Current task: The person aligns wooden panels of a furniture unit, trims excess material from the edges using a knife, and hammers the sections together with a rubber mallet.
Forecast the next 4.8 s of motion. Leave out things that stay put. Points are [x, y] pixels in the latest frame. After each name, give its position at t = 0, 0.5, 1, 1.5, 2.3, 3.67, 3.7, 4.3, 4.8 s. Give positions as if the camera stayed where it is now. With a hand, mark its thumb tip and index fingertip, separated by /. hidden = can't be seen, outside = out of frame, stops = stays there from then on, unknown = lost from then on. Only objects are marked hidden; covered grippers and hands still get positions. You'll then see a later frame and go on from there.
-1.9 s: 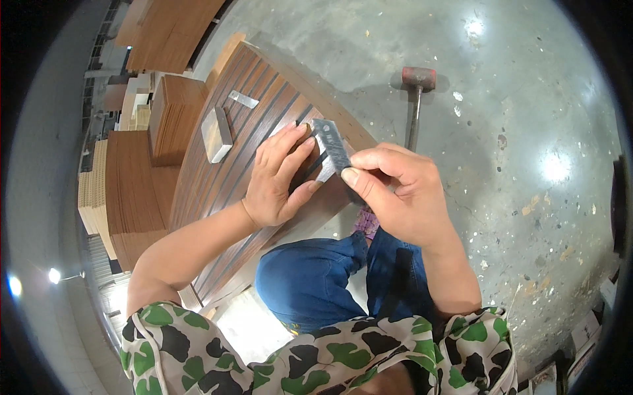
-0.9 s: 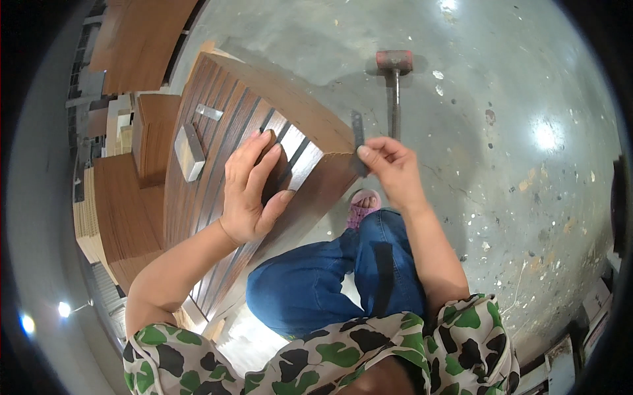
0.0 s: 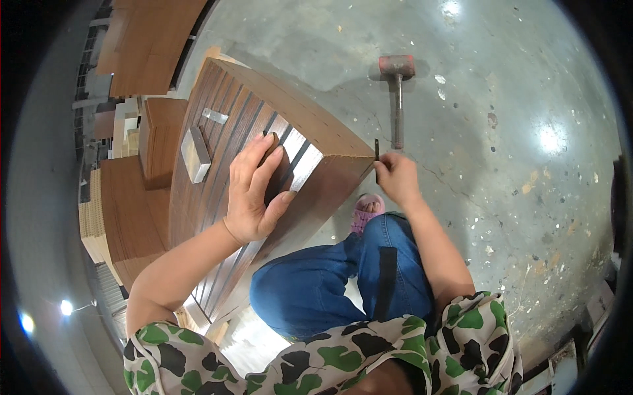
dark metal knife blade: [377, 161] [316, 174] [341, 141] [326, 155] [340, 160] [351, 148] [371, 143] [327, 141] [332, 156]
left hand: [286, 191]/[280, 148] [279, 196]/[272, 155] [288, 198]/[276, 152] [292, 206]/[272, 156] [287, 213]/[266, 158] [292, 207]/[274, 153] [295, 205]/[279, 151] [294, 204]/[277, 151] [288, 205]/[269, 154]
right hand: [379, 156]/[382, 158] [325, 187]/[327, 181] [343, 147]/[342, 148] [332, 160]/[332, 164] [350, 161]/[355, 169] [366, 155]/[368, 157] [374, 148]/[376, 150] [339, 158]/[341, 158] [341, 161]/[344, 167]

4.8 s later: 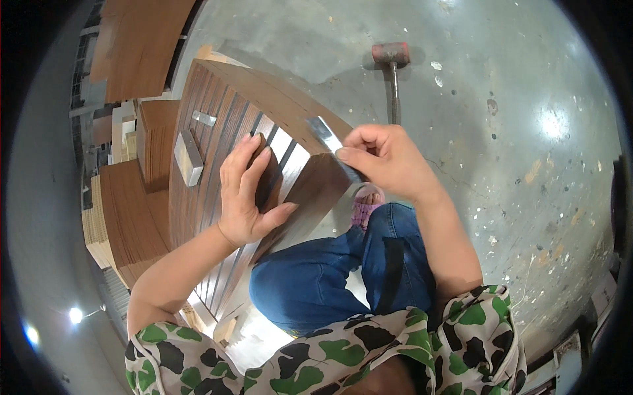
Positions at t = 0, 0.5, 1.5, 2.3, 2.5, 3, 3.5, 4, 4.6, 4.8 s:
dark metal knife blade: [333, 149] [371, 145] [396, 150] [350, 154] [361, 145] [286, 158] [389, 149] [369, 142] [363, 146] [381, 144]
right hand: [342, 154]/[345, 160] [374, 156]/[375, 152] [395, 154]/[397, 157] [354, 171]/[356, 168] [360, 156]/[365, 153] [304, 182]/[309, 177] [386, 148]/[388, 153] [372, 144]/[373, 149] [370, 160]/[372, 158] [385, 148]/[387, 149]

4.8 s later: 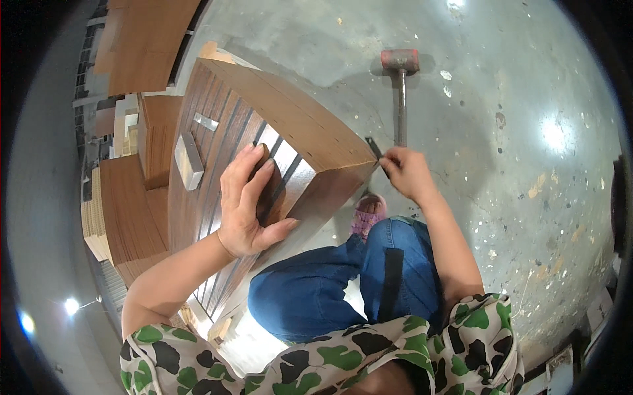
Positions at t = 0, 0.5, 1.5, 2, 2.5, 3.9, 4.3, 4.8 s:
dark metal knife blade: [378, 156] [325, 162] [380, 159] [328, 155] [352, 159] [335, 155] [376, 162] [310, 180]
right hand: [382, 161]/[384, 161] [338, 183]/[339, 179] [378, 167]/[381, 169] [337, 163]/[337, 165] [358, 164]/[358, 170] [343, 168]/[345, 166] [373, 170]/[377, 170] [319, 198]/[325, 193]

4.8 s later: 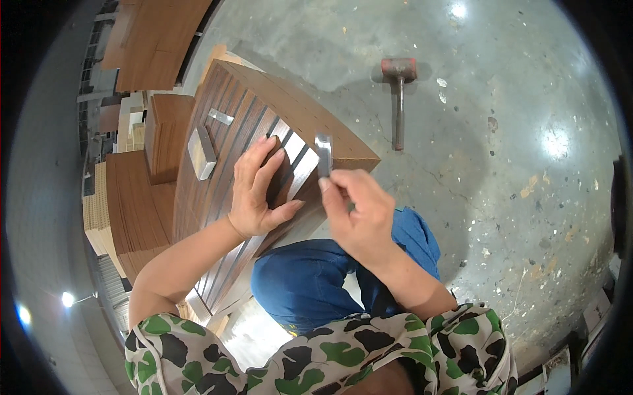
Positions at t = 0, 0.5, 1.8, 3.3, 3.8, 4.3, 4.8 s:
dark metal knife blade: [324, 166] [350, 138] [345, 164] [378, 157] [374, 149] [337, 162] [388, 162]
right hand: [331, 182]/[337, 178] [351, 141]/[349, 145] [359, 176]/[362, 174] [377, 159]/[376, 164] [379, 156]/[381, 158] [341, 177]/[346, 175] [385, 167]/[387, 172]

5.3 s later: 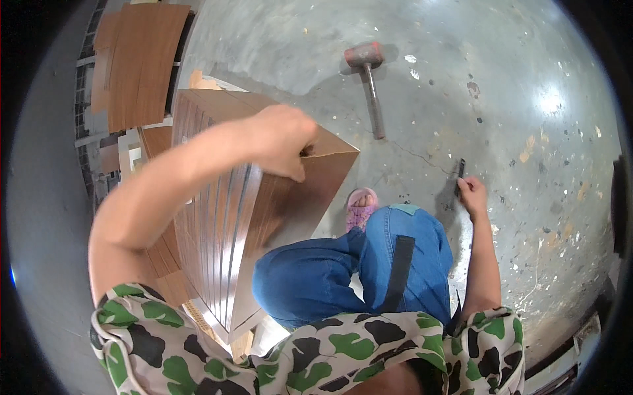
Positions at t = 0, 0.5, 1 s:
dark metal knife blade: [460, 178] [475, 188] [475, 188]
left hand: [302, 171]/[298, 151] [318, 158]/[301, 144] [336, 163]/[321, 145]
right hand: [460, 180]/[461, 187] [474, 190]/[472, 197] [474, 191]/[472, 196]

